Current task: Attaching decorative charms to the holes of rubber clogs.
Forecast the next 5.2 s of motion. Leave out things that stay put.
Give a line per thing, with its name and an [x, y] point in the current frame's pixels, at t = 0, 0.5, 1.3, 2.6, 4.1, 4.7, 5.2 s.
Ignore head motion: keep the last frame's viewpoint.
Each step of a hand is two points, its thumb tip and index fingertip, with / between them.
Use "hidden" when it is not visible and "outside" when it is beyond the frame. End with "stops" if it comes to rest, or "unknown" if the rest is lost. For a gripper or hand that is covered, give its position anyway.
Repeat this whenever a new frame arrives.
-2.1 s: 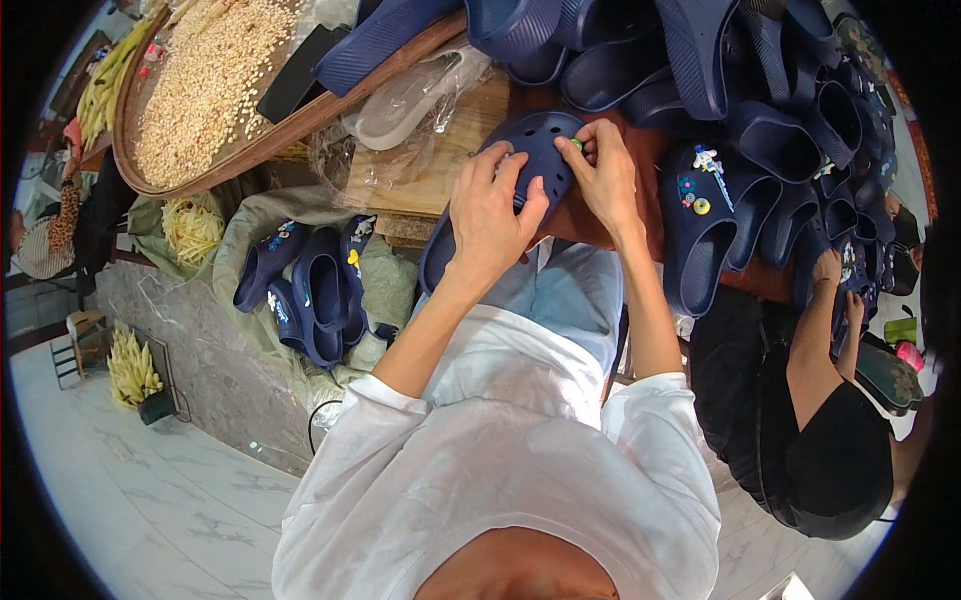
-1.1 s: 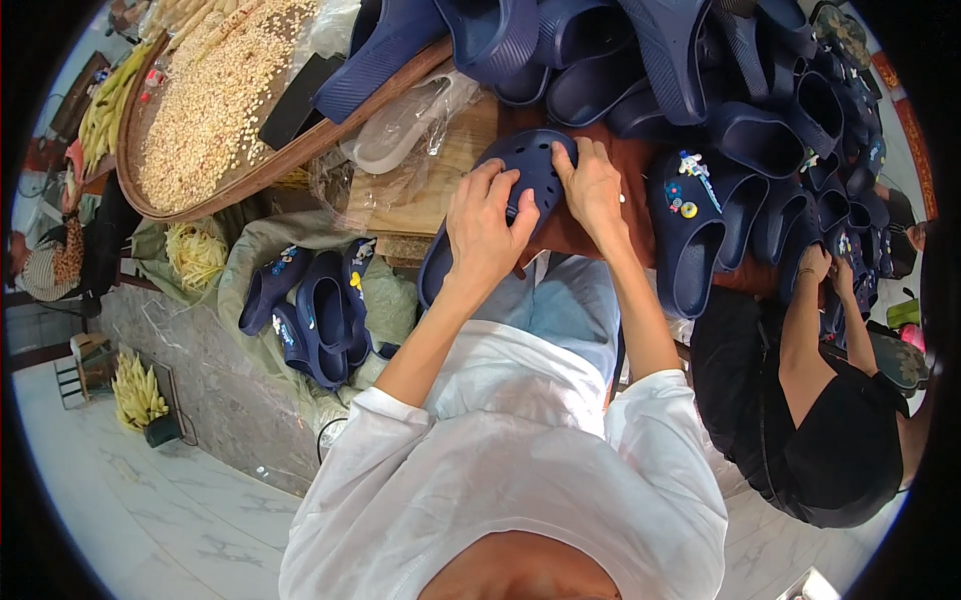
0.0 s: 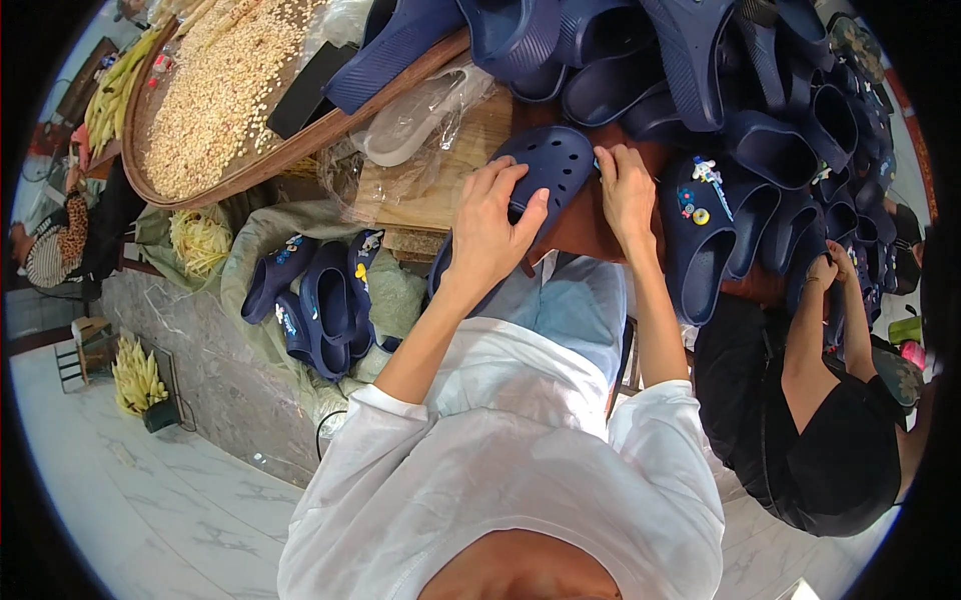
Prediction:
navy clog with green and brown charms: [518, 202] [509, 221] [514, 227] [507, 227] [520, 220] [507, 223] [507, 225]
long white and blue charm: [596, 162] [611, 183] stops
small pale blue charm: hidden [501, 180] [497, 185] [506, 178] [614, 159] stops
left hand: [533, 192]/[519, 168] [492, 194]/[486, 176] [523, 189]/[505, 171] [503, 184]/[497, 175] [506, 172]/[509, 168] [511, 182]/[488, 161] [492, 175]/[492, 168]
right hand: [603, 151]/[609, 162] [543, 160]/[538, 149] [533, 207]/[529, 180] [545, 198]/[528, 179] [621, 166]/[622, 165] [510, 217]/[521, 197] [508, 211]/[519, 189]

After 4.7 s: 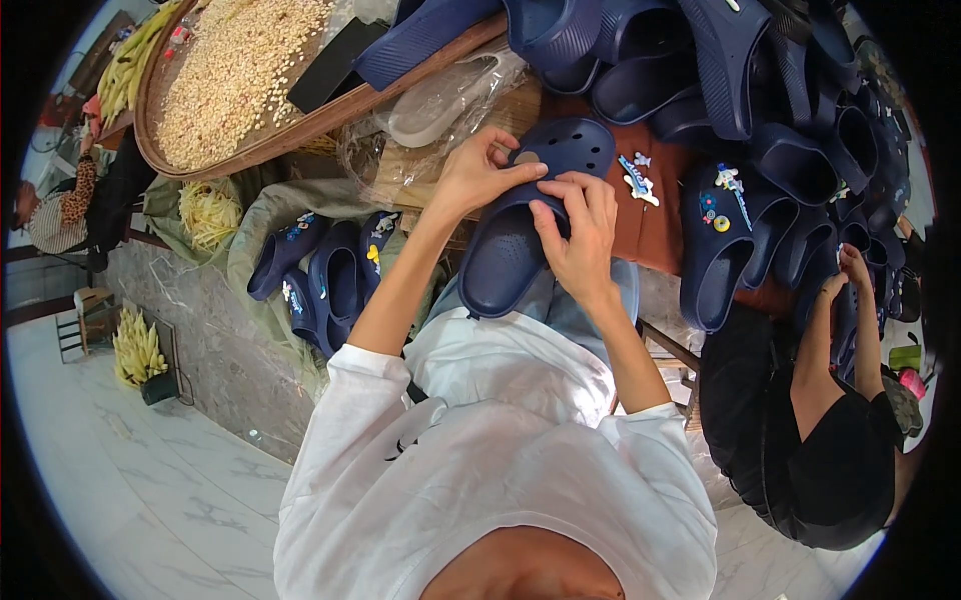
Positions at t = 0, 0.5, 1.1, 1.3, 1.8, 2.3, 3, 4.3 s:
round brown charm: [527, 159] [527, 155] [526, 156] [526, 156] [525, 157] [525, 157] hidden [546, 166]
left hand: [534, 173]/[511, 150] [516, 164]/[516, 158] [522, 169]/[530, 159] [525, 168]/[535, 159] [520, 174]/[516, 143] [533, 161]/[517, 133] [528, 147]/[516, 148] [533, 168]/[541, 160]
right hand: [533, 208]/[545, 189] [531, 202]/[544, 181] [546, 182]/[553, 166] [544, 179]/[549, 171] [646, 178]/[649, 177] [549, 204]/[554, 188] [548, 199]/[550, 184] [554, 178]/[560, 170]

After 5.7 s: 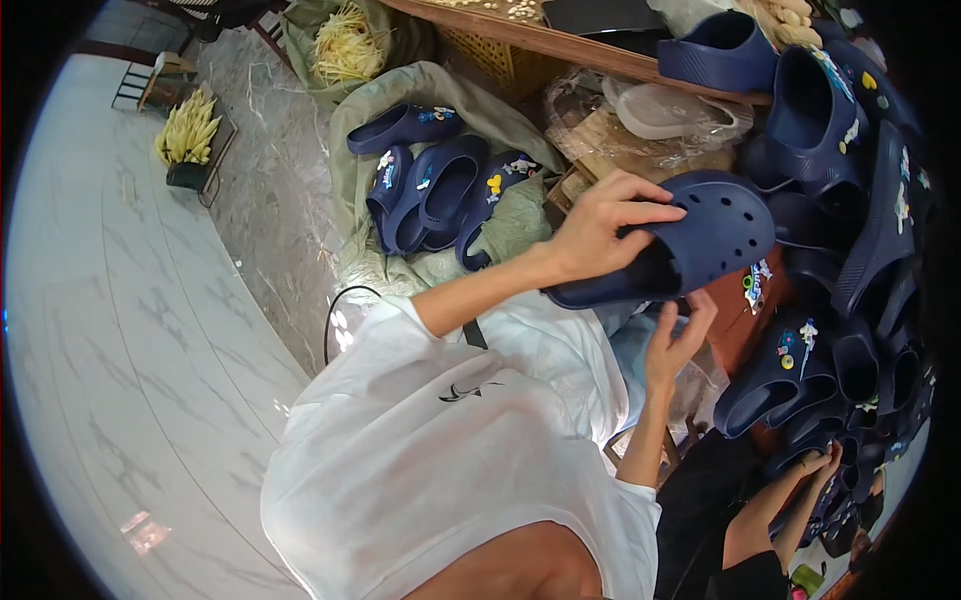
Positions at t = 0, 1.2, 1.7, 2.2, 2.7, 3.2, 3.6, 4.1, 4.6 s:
navy clog with green and brown charms: [668, 240] [411, 190] stops
navy clog with blue flower charms: [402, 127] [402, 127] [412, 126] [388, 114] [434, 117] [685, 227] [673, 241] [673, 240] [676, 249]
blue flower charm: hidden hidden hidden hidden [418, 101] [705, 238] [708, 255] hidden hidden
blue flower charm: hidden hidden hidden hidden [445, 103] [723, 242] [718, 241] [720, 236] [726, 233]
white cartoon charm: hidden hidden hidden hidden [447, 71] [716, 195] [674, 202] [674, 201] hidden
cream cup-shaped charm: hidden hidden hidden hidden [469, 109] [735, 253] [729, 229] [731, 224] [739, 226]
white bunny charm: hidden hidden hidden hidden [499, 99] [752, 241] [731, 199] [730, 190] [737, 195]
blue flower charm: hidden hidden hidden hidden [494, 115] [750, 260] [742, 218] [741, 210] [748, 213]
left hand: [635, 229]/[673, 214] [383, 178]/[382, 164] [396, 144]/[390, 126] [367, 128]/[369, 116] [337, 120]/[345, 105] [621, 228]/[637, 216] [646, 301]/[661, 282] [680, 270]/[700, 255] [705, 223]/[717, 215]
right hand: [679, 298]/[692, 286] [659, 283]/[672, 266] [657, 287]/[669, 271] [650, 284]/[662, 268] [653, 282]/[667, 269] [723, 305]/[736, 291] [725, 262]/[738, 247] [715, 236]/[721, 254] [724, 242]/[728, 253]

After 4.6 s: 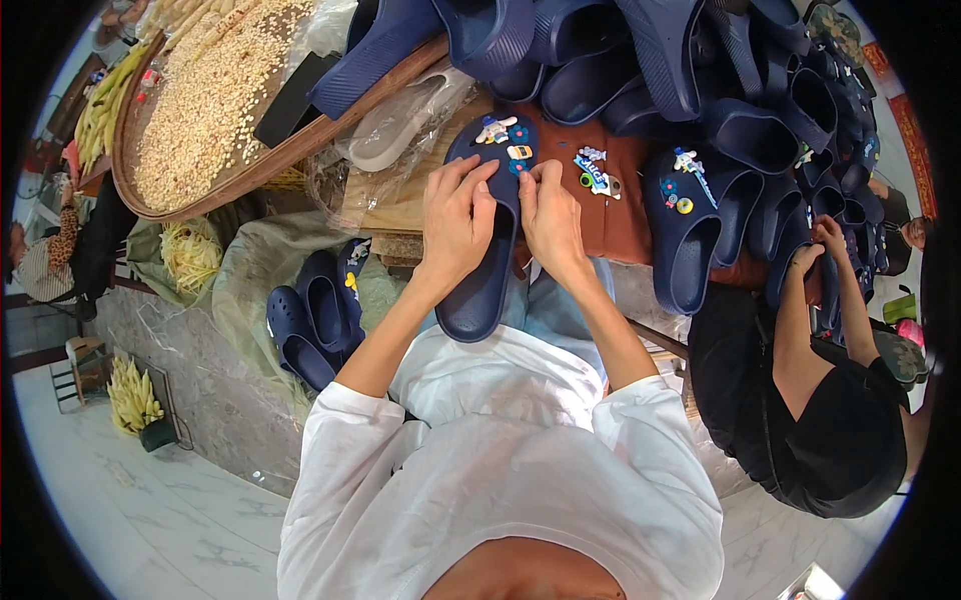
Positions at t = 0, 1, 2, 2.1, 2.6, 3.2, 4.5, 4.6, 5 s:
navy clog with blue flower charms: [488, 222] [487, 221] [487, 216] [485, 214] [488, 213] [483, 213] [505, 218] stops
blue flower charm: [518, 167] [516, 166] [575, 160] hidden hidden hidden hidden hidden hidden
white cartoon charm: hidden hidden hidden [458, 182] [456, 169] [446, 167] [589, 153] [585, 151] hidden
left hand: [480, 184]/[492, 164] [481, 184]/[489, 163] [482, 180]/[482, 159] [479, 181]/[478, 158] [471, 178]/[452, 157] [436, 170]/[445, 161] [499, 191]/[502, 172] [501, 201]/[501, 178] [499, 207]/[501, 181]
right hand: [522, 176]/[536, 180] [524, 160]/[556, 162] [561, 160]/[579, 158] [545, 165]/[566, 152] [506, 209]/[508, 174] [505, 209]/[507, 175] [569, 172]/[580, 164] [567, 172]/[577, 163] [545, 164]/[560, 155]

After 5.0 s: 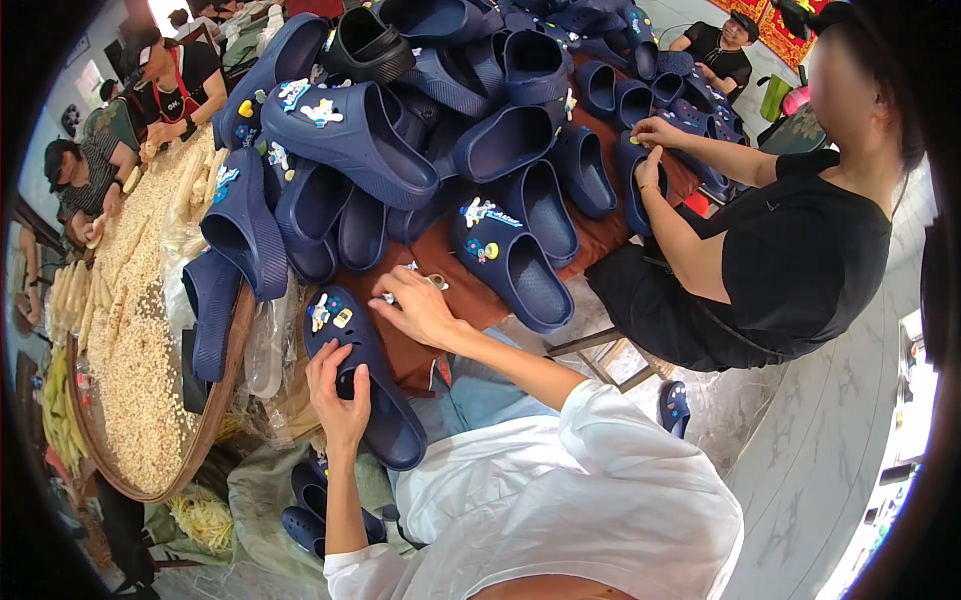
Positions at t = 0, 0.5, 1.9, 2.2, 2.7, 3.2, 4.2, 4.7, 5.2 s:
navy clog with blue flower charms: [360, 375] [353, 375] [351, 383] [353, 381] [345, 389] [346, 395] [351, 382] [355, 393] [358, 390]
cream cup-shaped charm: [342, 316] [342, 314] hidden [382, 296] hidden hidden hidden hidden hidden
white bunny charm: [320, 312] [314, 313] [329, 323] [329, 321] [332, 330] [333, 317] hidden hidden hidden
blue flower charm: [333, 303] hidden [350, 316] [348, 313] hidden hidden [361, 309] [372, 302] [381, 296]
left hand: [360, 368]/[348, 350] [383, 398]/[368, 379] [340, 379]/[349, 349] [341, 376]/[348, 349] [353, 376]/[357, 349] [352, 371]/[356, 347] [350, 376]/[351, 351] [360, 374]/[363, 365] [341, 381]/[349, 356]
right hand: [376, 309]/[381, 294] [353, 307]/[361, 297] [353, 321]/[364, 314] [383, 282]/[389, 282] [340, 316]/[329, 294] [324, 321]/[331, 310] [336, 321]/[351, 287] [359, 304]/[364, 290] [382, 280]/[388, 274]

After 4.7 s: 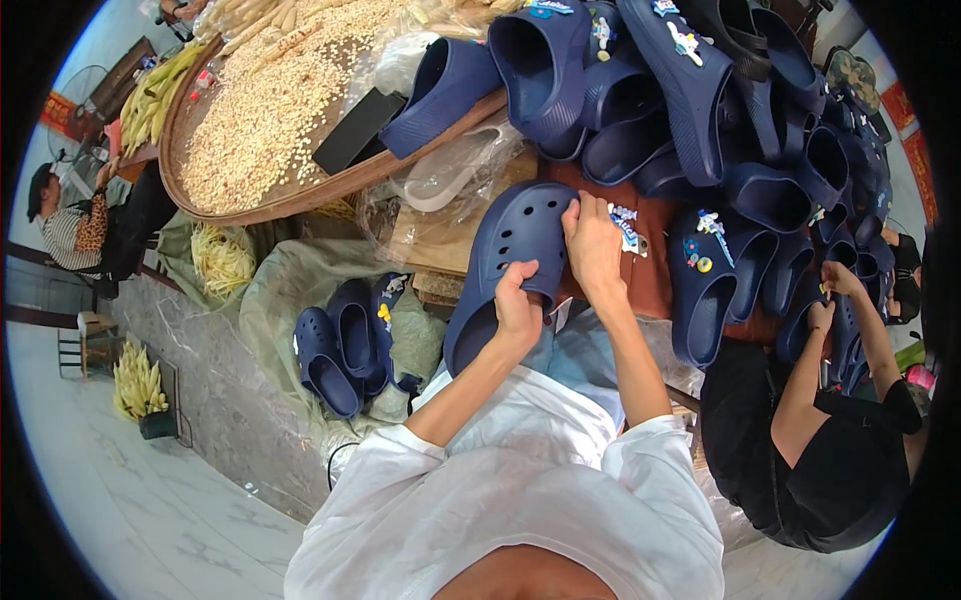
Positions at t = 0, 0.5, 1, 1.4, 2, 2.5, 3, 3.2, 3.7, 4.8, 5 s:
navy clog with blue flower charms: [508, 270] [506, 267] [511, 246] [465, 232] [361, 321] [304, 368] [321, 374] [321, 373] [341, 376] stops
left hand: [528, 259]/[534, 253] [504, 250]/[522, 235] [483, 226]/[515, 218] [480, 202]/[497, 208] [407, 284]/[417, 282] [316, 357]/[325, 357] [367, 357]/[366, 357] [370, 360]/[359, 357] [405, 331]/[414, 326] [389, 357]/[398, 353] [381, 364]/[390, 359]
right hand: [573, 203]/[583, 196] [604, 202]/[609, 201] [511, 289]/[532, 239] [495, 256]/[519, 211] [569, 252]/[575, 229] [565, 257]/[572, 237] [556, 259]/[560, 242] [558, 261]/[560, 245] [548, 265]/[549, 250] stops

